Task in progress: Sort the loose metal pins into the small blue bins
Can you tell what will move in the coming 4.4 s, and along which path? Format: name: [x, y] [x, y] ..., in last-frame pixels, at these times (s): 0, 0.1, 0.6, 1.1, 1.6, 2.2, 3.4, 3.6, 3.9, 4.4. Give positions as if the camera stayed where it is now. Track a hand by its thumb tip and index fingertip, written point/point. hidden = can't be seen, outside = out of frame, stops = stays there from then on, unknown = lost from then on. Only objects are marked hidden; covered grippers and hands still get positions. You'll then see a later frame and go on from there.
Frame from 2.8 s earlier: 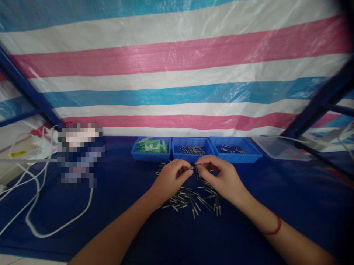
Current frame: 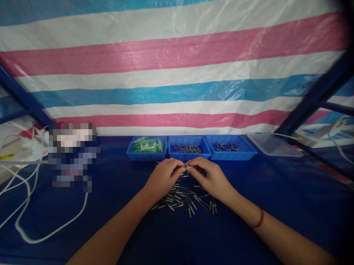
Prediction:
metal pin: [186, 166] [185, 166] [187, 166] [187, 163] [190, 159] hidden hidden hidden hidden hidden
left hand: [185, 169]/[185, 169] [185, 169]/[185, 170] [187, 172]/[188, 171] [184, 166]/[184, 167] [183, 166]/[183, 164] [175, 173]/[178, 174] [183, 166]/[187, 158] [184, 164]/[186, 162] [184, 164]/[184, 163] [187, 170]/[189, 170]
right hand: [189, 169]/[187, 169] [188, 169]/[187, 169] [190, 167]/[188, 167] [192, 165]/[190, 164] [195, 162]/[191, 163] [217, 147]/[214, 146] [185, 174]/[183, 173] [188, 169]/[185, 170] [192, 164]/[192, 166] [191, 165]/[191, 166]

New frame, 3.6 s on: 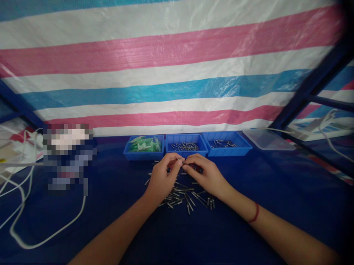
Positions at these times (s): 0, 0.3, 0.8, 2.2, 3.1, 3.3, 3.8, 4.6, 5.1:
metal pin: hidden hidden hidden [183, 175] [183, 165] [183, 163] [182, 165] hidden hidden
left hand: [181, 162]/[183, 160] [181, 162]/[182, 161] [185, 167]/[187, 167] [183, 177]/[181, 175] [181, 166]/[184, 167] [181, 167]/[183, 167] [180, 162]/[182, 163] [188, 180]/[184, 167] [179, 174]/[180, 173]
right hand: [185, 167]/[183, 167] [189, 161]/[189, 163] [189, 163]/[188, 164] [197, 158]/[194, 160] [187, 168]/[184, 170] [188, 165]/[185, 166] [185, 170]/[182, 172] [221, 137]/[221, 138] [206, 149]/[204, 146]

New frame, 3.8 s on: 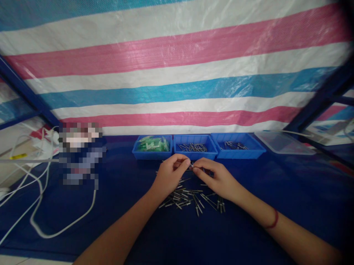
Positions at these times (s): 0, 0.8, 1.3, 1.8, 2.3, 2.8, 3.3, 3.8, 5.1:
left hand: [190, 162]/[191, 164] [197, 181]/[193, 168] [188, 174]/[189, 173] [186, 170]/[186, 171] [188, 167]/[189, 168] [192, 169]/[193, 169] [195, 170]/[195, 173] [195, 169]/[196, 172] [191, 172]/[190, 173]
right hand: [194, 171]/[191, 173] [232, 138]/[232, 139] [216, 150]/[214, 147] [196, 172]/[192, 172] [194, 171]/[191, 169] [198, 166]/[197, 167] [197, 166]/[195, 166] [199, 165]/[196, 164] [204, 163]/[202, 163]

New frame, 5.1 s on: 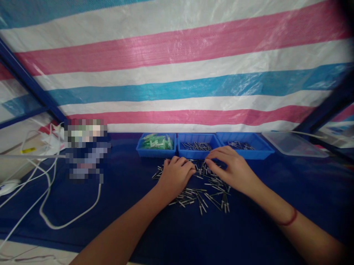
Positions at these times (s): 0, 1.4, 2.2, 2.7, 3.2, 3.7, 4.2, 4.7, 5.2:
metal pin: hidden hidden hidden [198, 165] [198, 165] [201, 163] [201, 162] [232, 143] hidden
left hand: [196, 170]/[194, 171] [202, 174]/[200, 165] [198, 175]/[197, 176] [196, 165]/[197, 166] [197, 164]/[197, 166] [199, 167]/[199, 167] [200, 167]/[199, 167] [205, 184]/[201, 172] [203, 180]/[197, 173]
right hand: [209, 161]/[206, 161] [222, 148]/[220, 148] [219, 150]/[218, 151] [202, 170]/[200, 168] [199, 171]/[198, 175] [203, 164]/[202, 164] [205, 164]/[203, 164] [235, 141]/[237, 140] [210, 160]/[207, 159]

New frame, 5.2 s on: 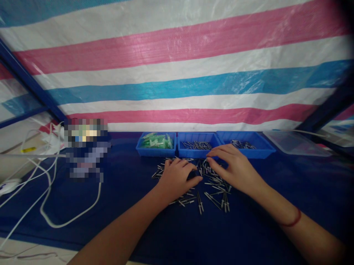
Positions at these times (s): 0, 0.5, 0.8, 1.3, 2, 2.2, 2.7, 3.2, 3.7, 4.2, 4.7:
metal pin: hidden hidden [195, 166] [198, 164] [211, 150] [232, 142] hidden hidden hidden hidden hidden
metal pin: hidden hidden hidden hidden hidden hidden [196, 171] [199, 164] [196, 166] [200, 157] [233, 142]
left hand: [203, 179]/[197, 172] [194, 166]/[196, 169] [194, 163]/[198, 164] [197, 163]/[198, 163] [201, 172]/[200, 163] [200, 180]/[198, 172] [196, 171]/[194, 172] [197, 165]/[198, 165] [196, 162]/[193, 157] [195, 164]/[194, 154] [196, 175]/[195, 176]
right hand: [210, 159]/[207, 158] [200, 173]/[195, 172] [198, 175]/[195, 177] [198, 170]/[195, 173] [217, 151]/[215, 152] [236, 140]/[237, 141] [206, 167]/[203, 166] [201, 165]/[198, 166] [198, 168]/[197, 175] [208, 157]/[206, 159] [235, 140]/[237, 140]

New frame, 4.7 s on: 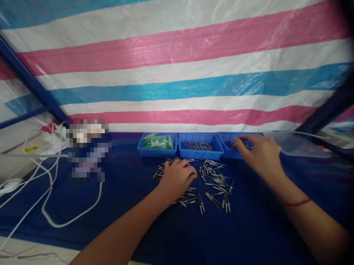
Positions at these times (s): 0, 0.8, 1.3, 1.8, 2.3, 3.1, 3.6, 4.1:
metal pin: hidden [201, 162] [199, 167] [214, 147] hidden hidden hidden hidden
left hand: [197, 176]/[196, 176] [198, 165]/[198, 167] [203, 172]/[202, 175] [201, 171]/[198, 163] [199, 178]/[197, 174] [196, 172]/[197, 172] [195, 161]/[197, 157] [202, 171]/[202, 172]
right hand: [236, 141]/[237, 141] [206, 161]/[203, 162] [203, 166]/[201, 167] [222, 149]/[220, 150] [230, 145]/[229, 145] [200, 177]/[198, 176] [198, 171]/[195, 174] [203, 166]/[201, 168]

